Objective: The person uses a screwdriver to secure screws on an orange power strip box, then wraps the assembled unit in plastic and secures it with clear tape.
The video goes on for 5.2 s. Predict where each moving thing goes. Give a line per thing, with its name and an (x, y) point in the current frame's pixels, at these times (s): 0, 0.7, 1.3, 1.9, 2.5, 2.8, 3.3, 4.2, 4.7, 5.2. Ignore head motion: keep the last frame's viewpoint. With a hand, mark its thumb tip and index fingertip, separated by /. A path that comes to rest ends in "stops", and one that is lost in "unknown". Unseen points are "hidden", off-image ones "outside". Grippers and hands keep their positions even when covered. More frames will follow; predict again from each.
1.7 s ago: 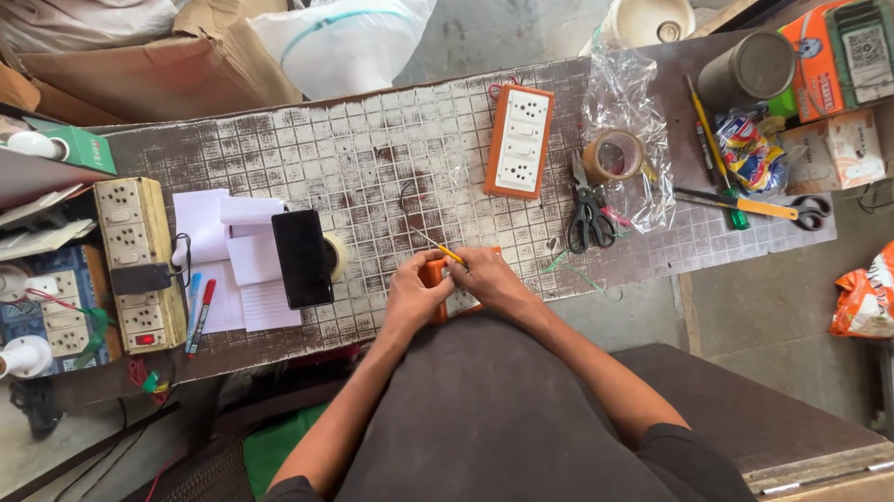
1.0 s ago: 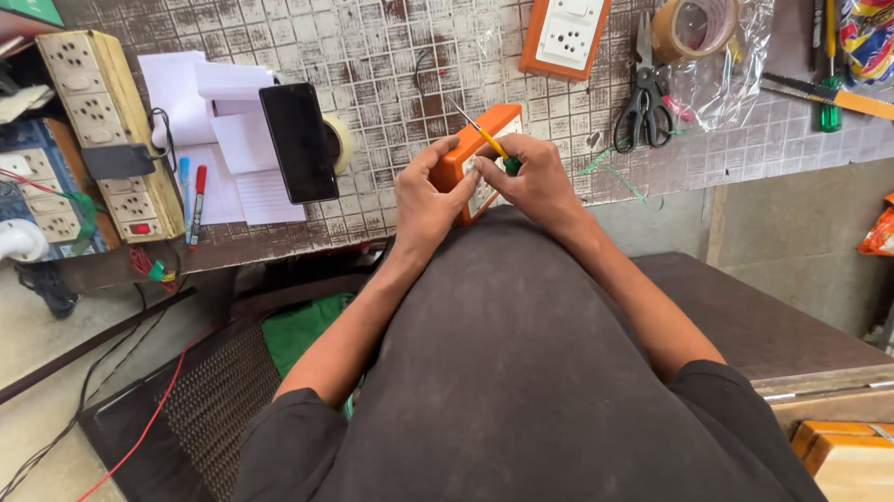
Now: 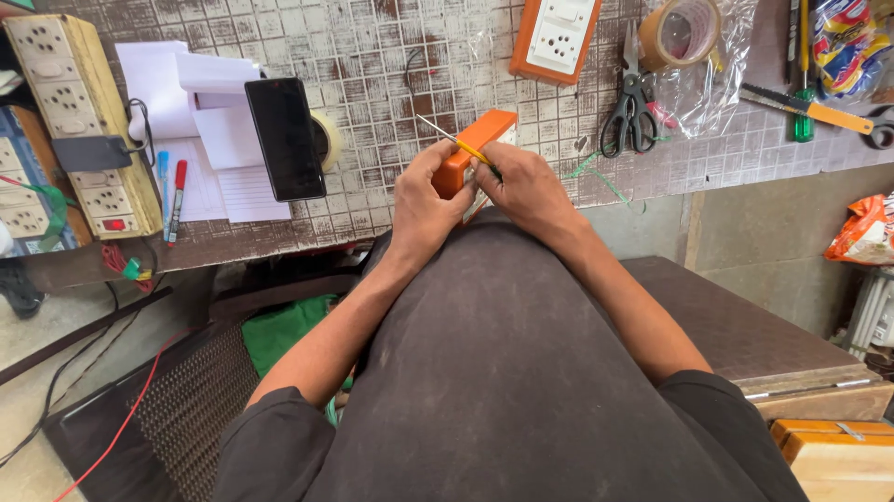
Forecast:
green-handled screwdriver with yellow sleeve: (471, 151) (475, 152) (476, 153) (474, 147) (527, 204) stops
right hand: (475, 166)/(483, 160) (476, 167)/(484, 161) (475, 167)/(481, 159) (479, 163)/(485, 163) (545, 223)/(552, 202) (538, 223)/(546, 204) (544, 220)/(552, 205) (538, 227)/(553, 206) (543, 225)/(549, 209) (551, 217)/(543, 214)

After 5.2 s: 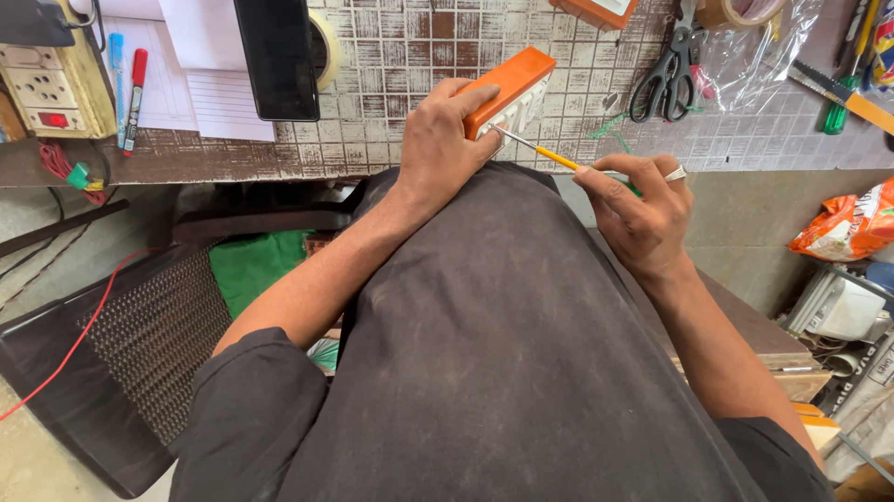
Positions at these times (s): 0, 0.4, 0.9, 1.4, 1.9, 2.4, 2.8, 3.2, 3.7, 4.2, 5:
green-handled screwdriver with yellow sleeve: (562, 160) (561, 159) (558, 161) (559, 162) (554, 161) (564, 166) (560, 166) (564, 168) (565, 171) (561, 172) (559, 178)
left hand: (497, 134)/(490, 86) (496, 133)/(487, 86) (496, 136)/(486, 88) (497, 135)/(489, 90) (496, 135)/(488, 86) (500, 138)/(498, 91) (500, 139)/(496, 92) (501, 143)/(497, 95) (501, 146)/(500, 97) (504, 144)/(501, 100) (501, 140)/(497, 94)
right hand: (585, 176)/(581, 172) (586, 176)/(579, 172) (586, 177)/(578, 173) (587, 176)/(577, 172) (571, 183)/(583, 172) (578, 195)/(590, 180) (582, 171)/(590, 179) (576, 186)/(591, 166) (585, 191)/(599, 170) (584, 180)/(583, 181) (569, 197)/(588, 179)

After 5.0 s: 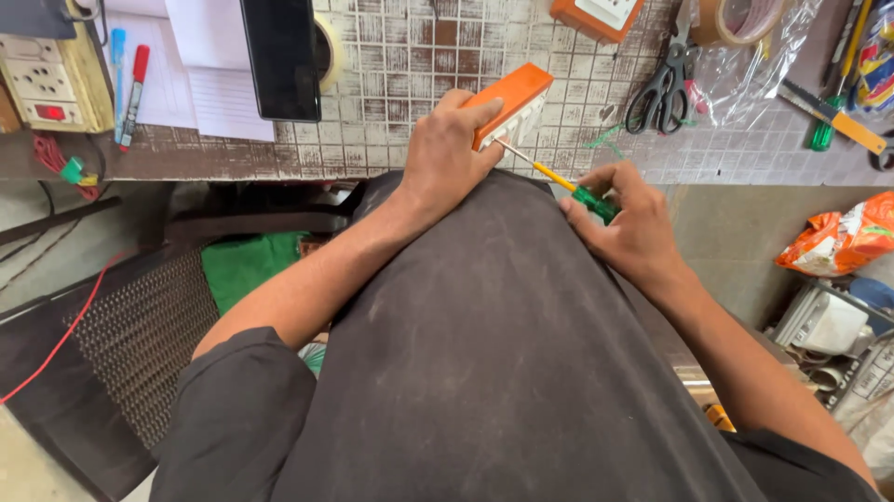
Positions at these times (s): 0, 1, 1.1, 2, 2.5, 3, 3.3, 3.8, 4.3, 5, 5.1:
orange power strip box with black wire: (508, 107) (503, 108) (502, 105) (507, 107) (501, 110) (485, 118) (437, 90) (420, 80) (400, 49) stops
green-handled screwdriver with yellow sleeve: (559, 180) (550, 173) (548, 171) (557, 169) (550, 177) (527, 179) (736, 114) (745, 111) stops
brown packing tape roll: (736, 21) (736, 21) (736, 21) (736, 21) (736, 21) (736, 21) (736, 21) outside outside (675, 219) (638, 234)
left hand: (501, 142)/(498, 96) (497, 142)/(492, 96) (496, 142)/(492, 98) (500, 146)/(499, 102) (504, 146)/(505, 102) (507, 146)/(510, 102) (459, 93)/(438, 62) (445, 87)/(423, 58) (436, 90)/(413, 61) (643, 210)/(635, 187) (596, 232)/(583, 197)
right hand: (567, 199)/(586, 182) (568, 184)/(569, 204) (566, 193)/(569, 196) (573, 190)/(587, 172) (582, 179)/(575, 194) (578, 190)/(573, 201) (752, 125)/(754, 119) (713, 41)/(754, 13) outside/(874, 124) (662, 226)/(676, 233) (641, 237)/(654, 239)

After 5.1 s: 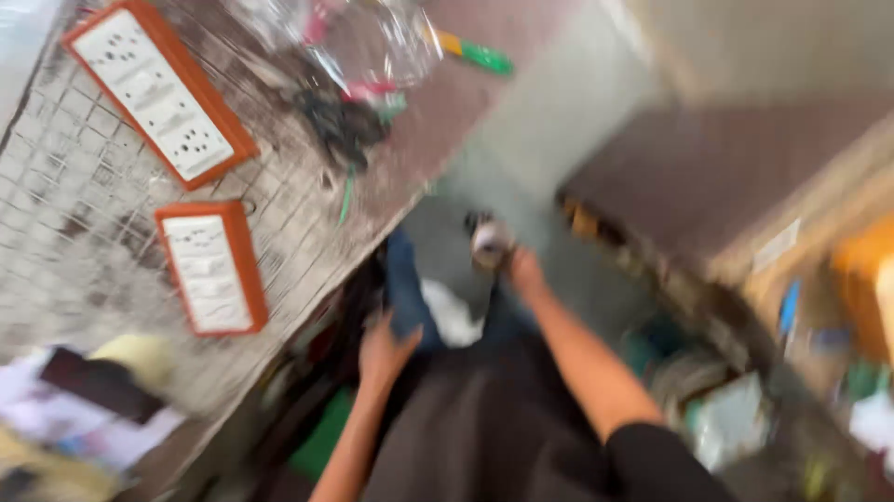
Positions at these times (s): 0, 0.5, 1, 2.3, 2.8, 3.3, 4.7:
orange power strip box with black wire: (210, 268) (210, 268) (210, 268) (210, 268) (210, 268) (241, 196) (249, 240)
brown packing tape roll: (490, 244) (445, 238) (343, 167) hidden hidden hidden hidden
black smartphone: (101, 386) (101, 386) (101, 386) (101, 386) (99, 380) (81, 424) outside
left hand: (426, 321)/(397, 298) (456, 357)/(395, 353) (457, 342)/(412, 360) (245, 501)/(252, 495) (116, 430)/(123, 421) (111, 438)/(107, 451) (151, 267)/(146, 259)
right hand: (493, 247)/(506, 236) (454, 238)/(452, 233) (353, 181)/(355, 180) (366, 333)/(381, 321) (233, 292)/(228, 270) (170, 304)/(122, 266) (239, 244)/(203, 188)

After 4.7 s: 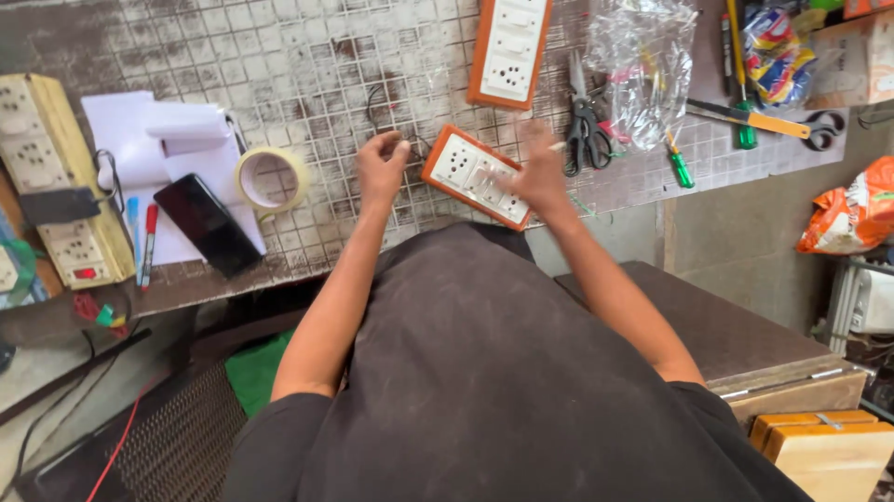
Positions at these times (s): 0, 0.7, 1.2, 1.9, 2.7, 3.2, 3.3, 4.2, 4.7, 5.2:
orange power strip box with black wire: (479, 177) (492, 181) (492, 181) (492, 181) (492, 181) (492, 181) (492, 181) (490, 171) (512, 181) (505, 166)
orange power strip box with red wire: (510, 47) (510, 47) (510, 27) outside (535, 46) (551, 43) stops
clear plastic bag: (643, 70) (718, 41) (613, 23) (638, 41) (594, 107) (398, 100) (395, 109) (384, 78) (400, 66) (417, 70)
clear plastic bag: hidden outside outside outside outside (616, 46) stops
left hand: (406, 141)/(401, 133) (407, 146)/(396, 137) (540, 101)/(501, 6) (555, 63)/outside (531, 82)/(514, 57) (382, 104)/(335, 98) (429, 133)/(384, 118) (409, 116)/(411, 98) (422, 105)/(425, 85) (433, 121)/(445, 89)
right hand: (495, 172)/(521, 116) (726, 88)/(728, 81) (632, 55)/(632, 32) (640, 111)/(630, 65) (609, 132)/(609, 112) (491, 127)/(493, 137) (466, 122)/(475, 139) (469, 189)/(491, 123) (518, 196)/(510, 142) (523, 162)/(496, 146)

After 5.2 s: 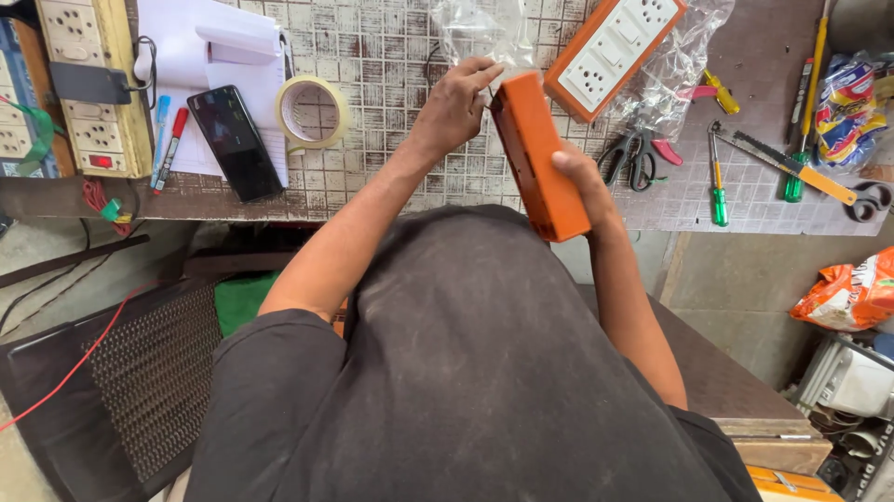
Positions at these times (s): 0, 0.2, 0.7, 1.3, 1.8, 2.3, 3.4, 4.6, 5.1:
orange power strip box with black wire: (541, 156) (543, 142) (531, 141) (531, 125) (515, 132) (487, 137) (506, 126) (484, 137) (480, 141)
clear plastic bag: (482, 35) (486, 31) (490, 32) outside (513, 1) (505, 33) outside (486, 72) (484, 80)
left hand: (481, 94)/(502, 64) (484, 96)/(508, 66) (480, 91)/(511, 61) (484, 92)/(515, 49) (487, 90)/(505, 62) (463, 94)/(468, 77) (472, 104)/(479, 85) (446, 88)/(447, 75) (445, 103)/(446, 91)
right hand: (560, 156)/(536, 136) (572, 147)/(539, 126) (527, 161)/(551, 104) (500, 147)/(560, 93) (480, 151)/(555, 102) (476, 152)/(520, 121) (494, 138)/(545, 101) (515, 129)/(517, 99) (526, 137)/(505, 115)

